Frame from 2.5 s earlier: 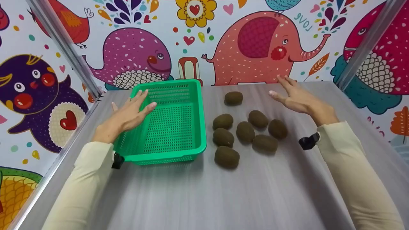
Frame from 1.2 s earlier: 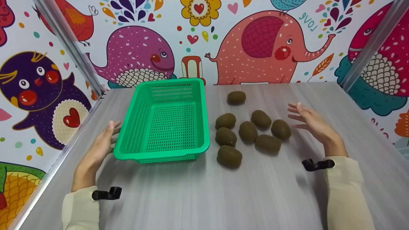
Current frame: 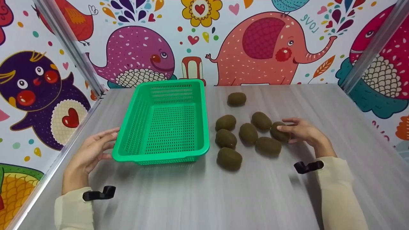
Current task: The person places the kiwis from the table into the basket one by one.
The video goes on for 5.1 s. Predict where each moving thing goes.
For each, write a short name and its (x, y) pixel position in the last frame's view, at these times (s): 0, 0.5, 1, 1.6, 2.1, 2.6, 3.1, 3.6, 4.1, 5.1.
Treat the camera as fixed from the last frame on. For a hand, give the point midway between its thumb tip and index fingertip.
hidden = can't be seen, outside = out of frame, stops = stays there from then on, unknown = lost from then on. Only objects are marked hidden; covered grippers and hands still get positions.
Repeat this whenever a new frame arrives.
brown kiwi: (280, 131) (280, 131) (281, 126) (277, 120) (269, 119) (255, 109) (238, 103) (215, 95) (197, 95) (181, 100)
right hand: (279, 127) (278, 128) (280, 124) (277, 117) (269, 117) (255, 106) (237, 99) (213, 92) (194, 93) (182, 96)

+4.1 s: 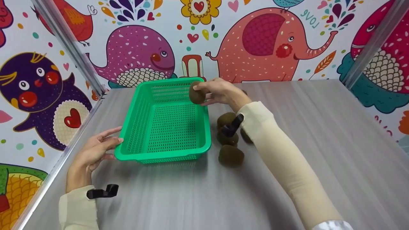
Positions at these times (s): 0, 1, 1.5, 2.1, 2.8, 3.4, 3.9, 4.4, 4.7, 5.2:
brown kiwi: (197, 93) (182, 98) (183, 105) (176, 104) (165, 110) stops
right hand: (195, 91) (183, 95) (184, 101) (186, 98) (187, 83) (211, 80) (232, 88) (254, 93) (263, 95) (269, 97)

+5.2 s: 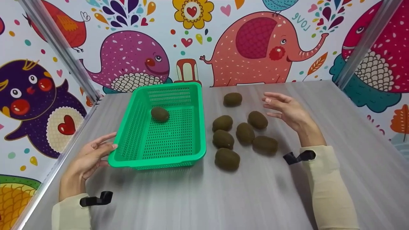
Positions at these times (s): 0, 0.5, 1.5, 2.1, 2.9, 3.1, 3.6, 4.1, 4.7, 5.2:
brown kiwi: (258, 120) (258, 120) (257, 120) (259, 121) (258, 113) (256, 111) (253, 110) (248, 112) (232, 107) (218, 103)
right hand: (264, 100) (264, 107) (259, 118) (261, 121) (258, 113) (258, 110) (256, 108) (250, 110) (234, 106) (220, 101)

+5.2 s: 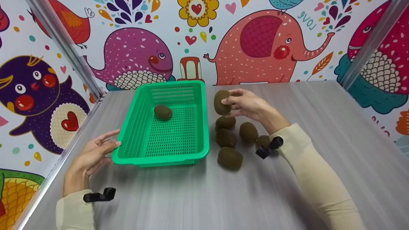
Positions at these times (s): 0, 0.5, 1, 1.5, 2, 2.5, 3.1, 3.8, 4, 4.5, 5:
brown kiwi: (222, 102) (208, 100) (192, 100) (179, 100) (174, 103) (180, 107) (186, 110) stops
right hand: (223, 100) (204, 99) (189, 99) (178, 96) (175, 99) (184, 104) (186, 99) (192, 93) (199, 92) (213, 106) (238, 114)

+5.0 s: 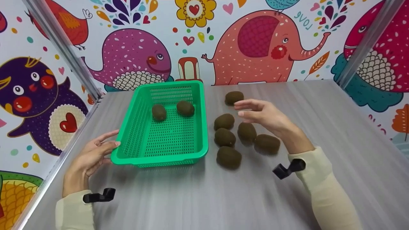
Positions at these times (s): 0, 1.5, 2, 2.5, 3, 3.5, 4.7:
brown kiwi: (267, 144) (267, 144) (267, 144) (267, 143) (268, 144) (270, 135) (257, 125)
right hand: (236, 113) (274, 123) (272, 133) (268, 140) (267, 143) (269, 135) (258, 125)

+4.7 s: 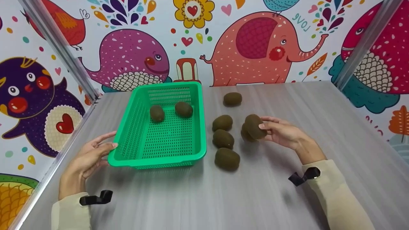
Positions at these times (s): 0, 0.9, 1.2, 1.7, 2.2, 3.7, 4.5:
brown kiwi: (256, 127) (231, 117) (221, 111) (208, 103) (195, 99) (174, 106) (175, 110)
right hand: (257, 126) (233, 115) (224, 109) (209, 101) (196, 97) (172, 104) (174, 111)

